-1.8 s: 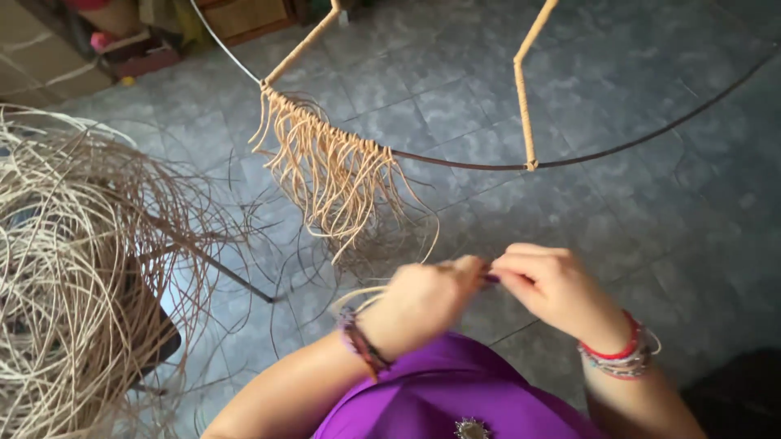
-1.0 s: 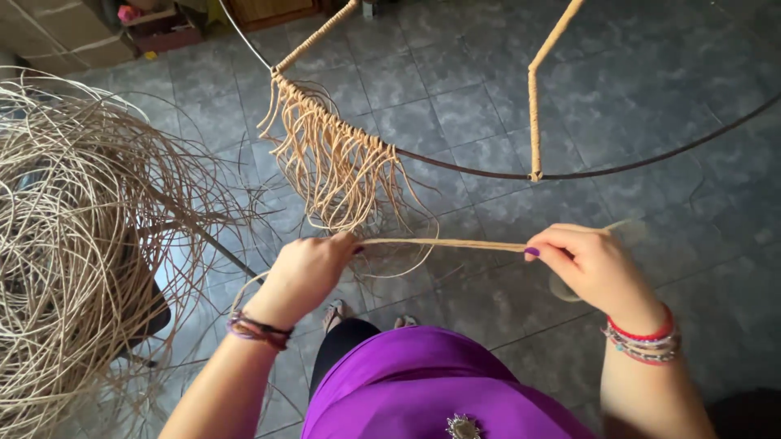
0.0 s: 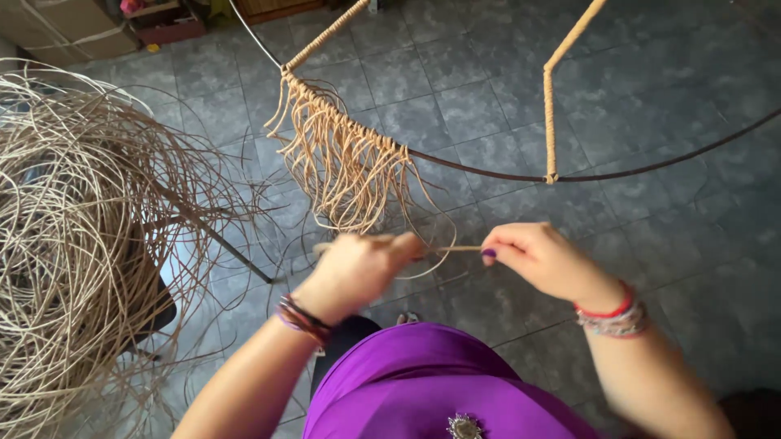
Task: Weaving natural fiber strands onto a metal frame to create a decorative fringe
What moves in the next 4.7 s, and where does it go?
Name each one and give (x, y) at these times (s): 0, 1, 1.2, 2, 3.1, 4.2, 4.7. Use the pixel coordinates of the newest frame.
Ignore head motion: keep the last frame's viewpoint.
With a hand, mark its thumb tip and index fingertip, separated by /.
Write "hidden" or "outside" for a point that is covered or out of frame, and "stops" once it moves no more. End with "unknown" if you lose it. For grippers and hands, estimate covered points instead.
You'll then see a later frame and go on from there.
metal hoop frame with fringe: (478, 172) (478, 172) (478, 172) (478, 172) (478, 172) (476, 167) (514, 178)
tan fiber strand: (458, 249) (475, 214) (422, 100) (474, 205) (482, 199) (484, 173) (538, 172)
left hand: (410, 255)/(408, 259) (416, 257)/(408, 202) (453, 240)/(459, 227) (473, 219)/(472, 229) (400, 216)/(393, 227) (308, 178)/(320, 174) (427, 159)/(445, 157)
right hand: (492, 248)/(490, 260) (529, 208)/(507, 205) (497, 139)/(488, 108) (476, 258)/(475, 239) (512, 215)/(501, 227) (514, 198)/(501, 201) (565, 205)/(551, 211)

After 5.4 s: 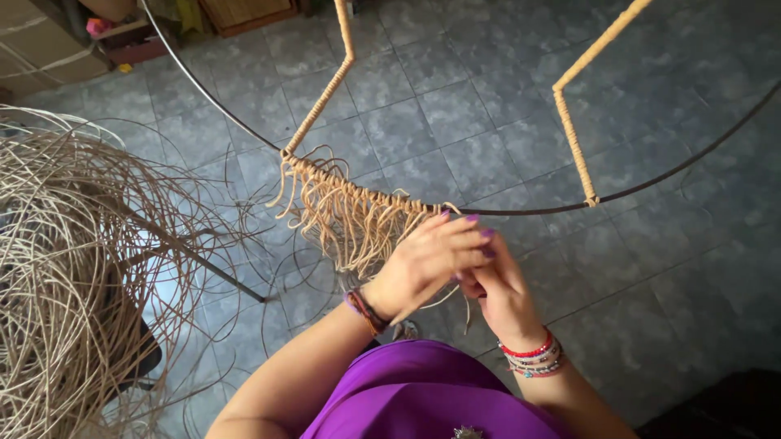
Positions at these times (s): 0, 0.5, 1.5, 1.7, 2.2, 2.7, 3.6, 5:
metal hoop frame with fringe: (506, 213) (499, 237) (499, 237) (499, 237) (450, 245) (456, 226) hidden hidden
tan fiber strand: (449, 213) (383, 140) (445, 257) (396, 259) (365, 286) (414, 261) hidden hidden
left hand: (454, 275)/(488, 256) (407, 143)/(404, 184) (434, 283)/(453, 304) (399, 267)/(409, 305) (373, 295)/(373, 328) (398, 308)/(435, 293) outside outside/(2, 303)
right hand: (473, 255)/(465, 252) (463, 257)/(459, 252) (469, 287)/(461, 285) (463, 294)/(462, 295) (442, 237)/(458, 248) (452, 227)/(466, 225) (10, 380)/outside outside

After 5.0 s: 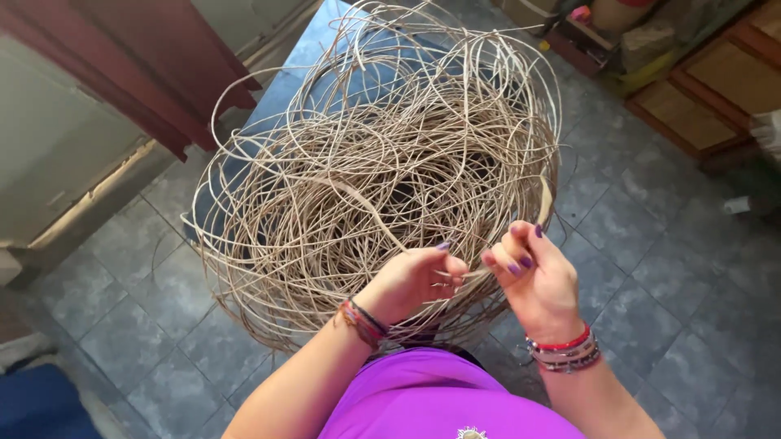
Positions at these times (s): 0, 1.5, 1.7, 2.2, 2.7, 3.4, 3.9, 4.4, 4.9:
tan fiber strand: (476, 273) (476, 258) (463, 224) (472, 256) (508, 313) outside outside outside outside
left hand: (445, 252)/(460, 265) (433, 200)/(441, 211) (484, 244)/(490, 255) (426, 177)/(436, 197) (502, 281)/(538, 290) outside outside outside outside
right hand: (532, 227)/(513, 231) (503, 301)/(491, 317) (497, 278)/(484, 298) (501, 315)/(492, 334) (512, 344)/(488, 344) outside outside outside outside

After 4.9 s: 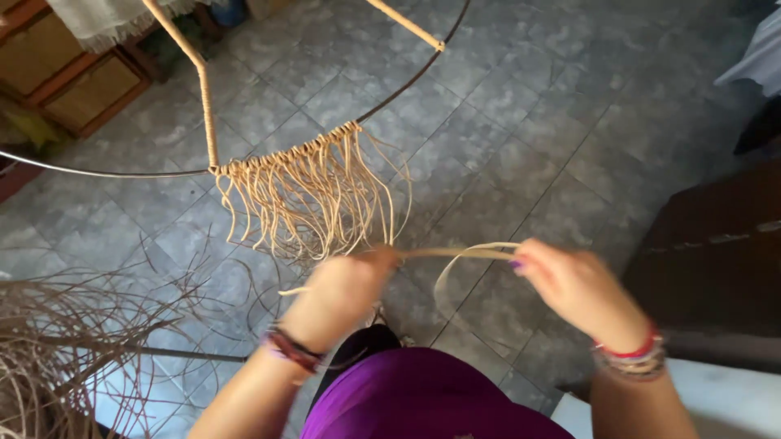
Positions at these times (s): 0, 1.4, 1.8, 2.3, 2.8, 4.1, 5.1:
metal hoop frame with fringe: (372, 111) (372, 111) (372, 111) (372, 111) (372, 111) (372, 111) (396, 125)
tan fiber strand: (451, 252) (417, 165) (406, 168) (414, 109) (401, 116) (424, 126) (407, 107)
left hand: (373, 268)/(387, 260) (349, 219)/(351, 219) (335, 221)/(337, 219) (456, 198)/(458, 191) (408, 153)/(409, 162) (437, 154)/(426, 174) (380, 156)/(374, 143)
right hand: (521, 268)/(524, 269) (483, 123)/(491, 136) (471, 129)/(478, 134) (447, 71)/(436, 93) (422, 125)/(403, 87) (445, 132)/(442, 143) (437, 113)/(437, 122)

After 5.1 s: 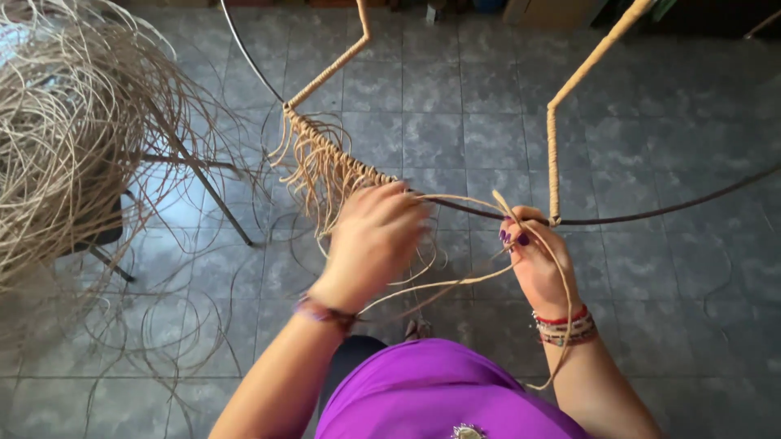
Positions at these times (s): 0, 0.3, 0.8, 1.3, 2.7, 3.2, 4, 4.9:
metal hoop frame with fringe: (476, 212) (493, 217) (527, 211) (496, 217) (543, 252) (543, 252) (543, 252) (459, 217)
tan fiber strand: (494, 210) (522, 218) (490, 220) (468, 212) (436, 165) (458, 221) (389, 262) (430, 281)
left hand: (423, 228)/(429, 213) (423, 208)/(433, 202) (476, 208)/(482, 199) (404, 210)/(406, 213) (458, 158)/(457, 207) (399, 127)/(410, 168) (400, 266)/(404, 309) (351, 306)/(383, 293)
right hand: (520, 237)/(514, 243) (533, 248)/(527, 252) (503, 240)/(494, 248) (483, 244)/(476, 250) (505, 282)/(509, 272) (476, 293)/(464, 300) (486, 288)/(472, 292) (435, 239)/(428, 218)

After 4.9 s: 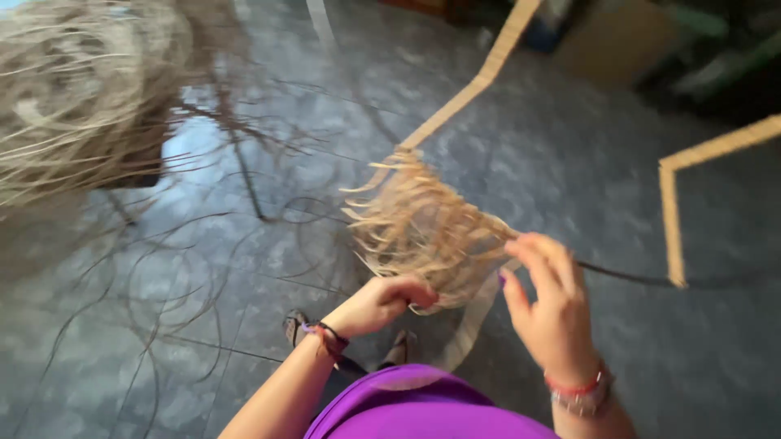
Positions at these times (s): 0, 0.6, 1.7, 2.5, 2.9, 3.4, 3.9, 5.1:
tan fiber strand: hidden hidden (118, 76) (42, 34) outside outside outside outside
left hand: (392, 310)/(429, 305) (53, 243)/(78, 214) (41, 104)/(66, 87) (43, 63)/(38, 32) outside outside outside outside
right hand: (510, 270)/(508, 248) (132, 240)/(98, 211) (129, 63)/(111, 53) (47, 12)/(47, 28) outside outside outside/(66, 0) outside/(150, 5)

